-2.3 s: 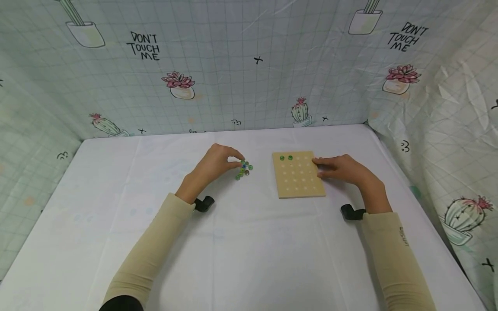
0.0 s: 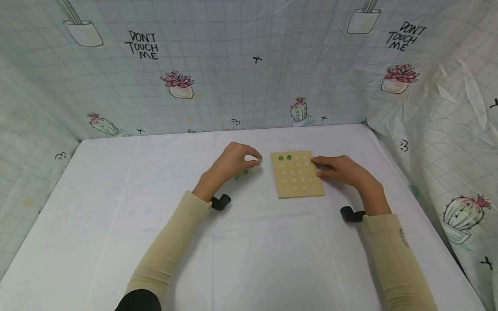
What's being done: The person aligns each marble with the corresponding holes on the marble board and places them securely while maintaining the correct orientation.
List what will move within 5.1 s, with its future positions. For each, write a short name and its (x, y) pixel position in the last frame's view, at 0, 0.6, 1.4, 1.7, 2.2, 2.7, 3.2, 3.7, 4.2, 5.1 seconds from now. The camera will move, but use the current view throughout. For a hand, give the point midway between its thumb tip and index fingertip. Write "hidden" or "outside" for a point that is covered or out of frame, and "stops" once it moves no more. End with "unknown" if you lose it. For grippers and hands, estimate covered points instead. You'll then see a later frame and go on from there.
green glass marble: (260, 161) (260, 158) (272, 155) (278, 153) (288, 152) (295, 151) (298, 153) (298, 155) stops
left hand: (259, 163) (258, 161) (272, 157) (278, 155) (288, 152) (295, 151) (298, 152) (298, 154) (298, 156) (285, 150)

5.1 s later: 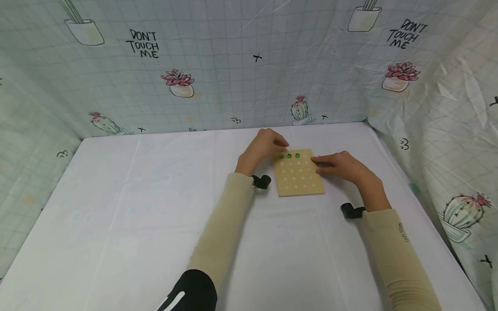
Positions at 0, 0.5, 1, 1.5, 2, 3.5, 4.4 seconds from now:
left hand: (285, 148) (250, 150) (245, 160) (247, 161) (245, 162) (241, 162) (237, 158)

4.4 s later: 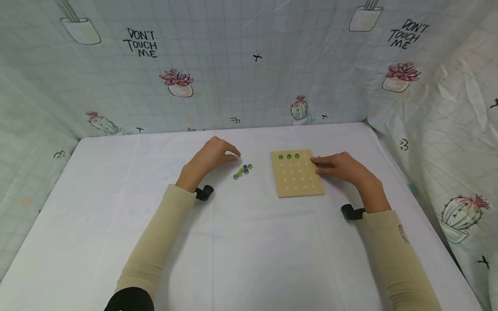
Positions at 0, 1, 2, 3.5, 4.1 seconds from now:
dark glass marble: (239, 158) (240, 157) (252, 158) (281, 159) (293, 155)
left hand: (236, 158) (239, 157) (251, 159) (280, 160) (291, 157)

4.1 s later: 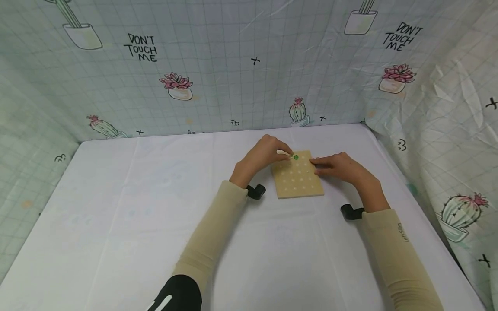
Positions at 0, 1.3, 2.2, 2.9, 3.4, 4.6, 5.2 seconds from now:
dark glass marble: (291, 156) (305, 155) stops
left hand: (290, 158) (305, 155) (305, 157) (285, 142) (259, 153) (246, 169) (243, 164)

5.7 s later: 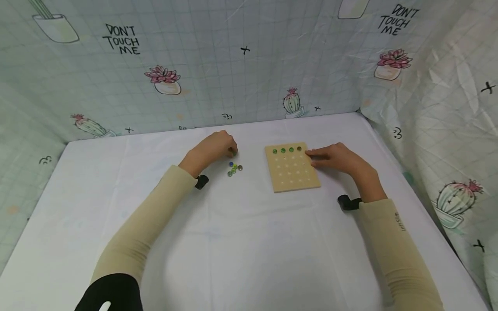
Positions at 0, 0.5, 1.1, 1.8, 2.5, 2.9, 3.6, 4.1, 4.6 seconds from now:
green glass marble: (233, 155) (238, 150) (251, 151) (251, 152) (255, 152) (260, 151) (268, 153) (272, 153) (272, 156)
left hand: (233, 156) (237, 151) (248, 153) (250, 154) (254, 154) (260, 153) (268, 155) (271, 154) (272, 157)

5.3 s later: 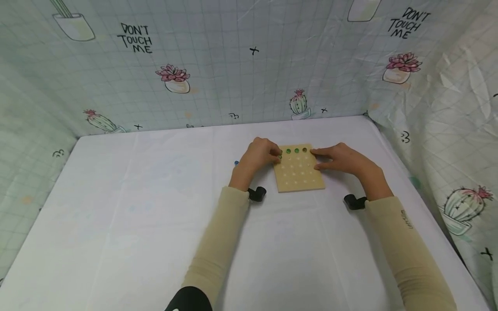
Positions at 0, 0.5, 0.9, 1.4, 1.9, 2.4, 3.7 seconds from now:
left hand: (280, 158) (281, 159) (281, 159) (259, 156) (231, 171) (233, 174) (232, 175)

